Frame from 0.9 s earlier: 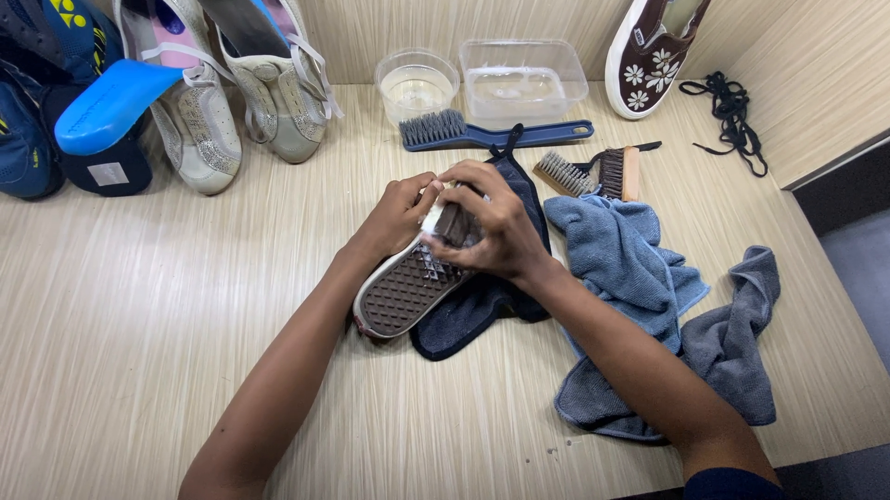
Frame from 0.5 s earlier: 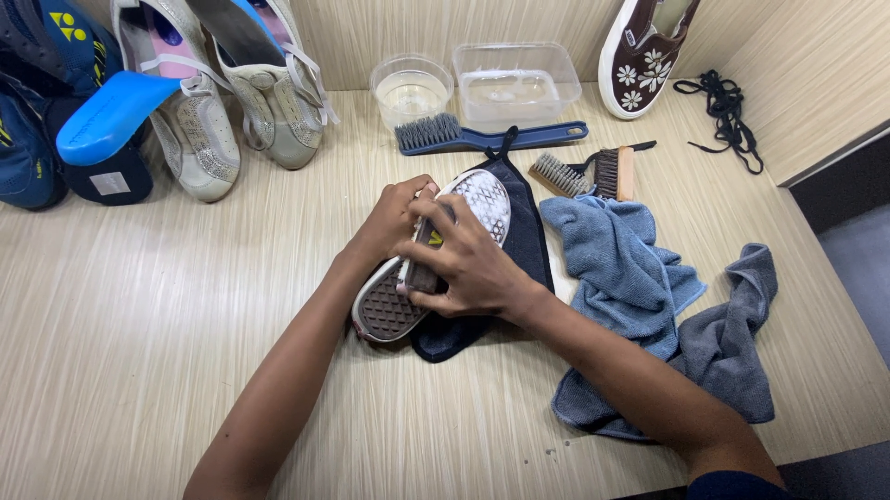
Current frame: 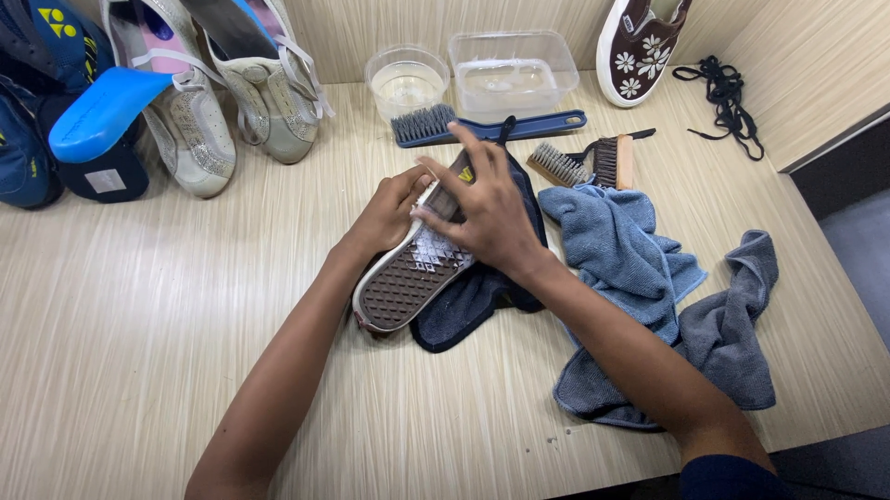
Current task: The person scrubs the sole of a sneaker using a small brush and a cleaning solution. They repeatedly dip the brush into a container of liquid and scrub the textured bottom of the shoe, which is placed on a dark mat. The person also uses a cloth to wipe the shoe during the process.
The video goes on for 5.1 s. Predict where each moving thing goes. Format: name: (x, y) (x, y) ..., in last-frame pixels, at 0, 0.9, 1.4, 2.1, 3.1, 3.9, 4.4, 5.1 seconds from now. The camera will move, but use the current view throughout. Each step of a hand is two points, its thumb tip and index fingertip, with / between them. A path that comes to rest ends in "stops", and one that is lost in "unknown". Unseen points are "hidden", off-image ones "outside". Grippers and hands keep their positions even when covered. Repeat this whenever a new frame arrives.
small wooden scrub brush: (448, 192) (435, 212) (422, 229) (451, 219) (454, 220) (457, 210) (473, 173) (449, 218)
left hand: (434, 172)/(438, 191) (433, 183)/(430, 201) (440, 190)/(434, 202) (430, 179)/(433, 203) stops
right hand: (411, 212)/(419, 157) (403, 236)/(420, 220) (390, 267)/(403, 248) (435, 259)/(439, 239) (434, 248)/(433, 225) (424, 233)/(442, 208) (438, 177)/(460, 174) (413, 245)/(430, 211)

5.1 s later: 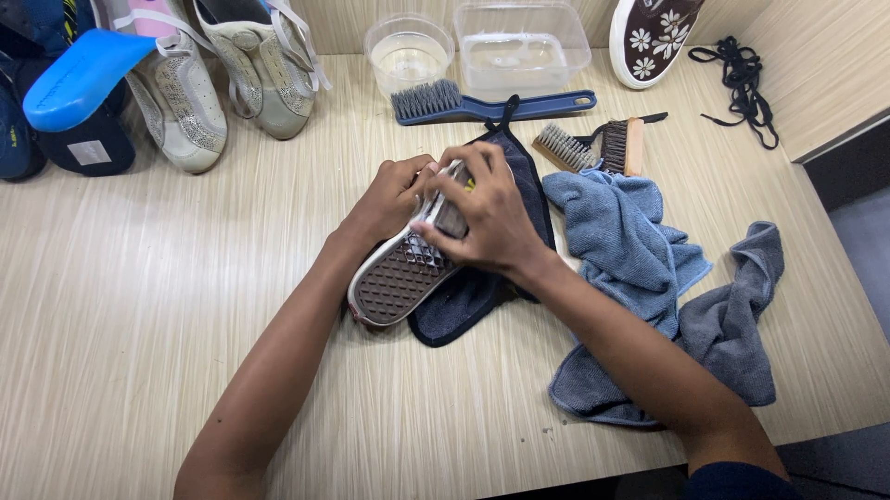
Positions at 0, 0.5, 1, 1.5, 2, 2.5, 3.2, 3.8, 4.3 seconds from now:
sneaker with brown waffle sole: (417, 251) (413, 246) (424, 238) (421, 247) (429, 247) stops
small wooden scrub brush: (451, 203) (479, 181) (490, 168) (453, 204) (467, 185) (482, 154) (467, 159) (478, 143) (493, 162)
left hand: (434, 163)/(435, 191) (431, 150)/(429, 179) (440, 148)/(432, 183) (450, 161)/(436, 193) (450, 160)/(431, 190) (435, 152)/(423, 190) (434, 155)/(425, 190) (437, 157)/(426, 193) (451, 163)/(469, 167)
right hand: (412, 230)/(430, 195) (446, 193)/(458, 167) (456, 173)/(478, 148) (427, 232)/(428, 201) (447, 212)/(444, 183) (459, 173)/(463, 147) (443, 173)/(446, 148) (456, 157)/(458, 133) (474, 171)/(470, 146)

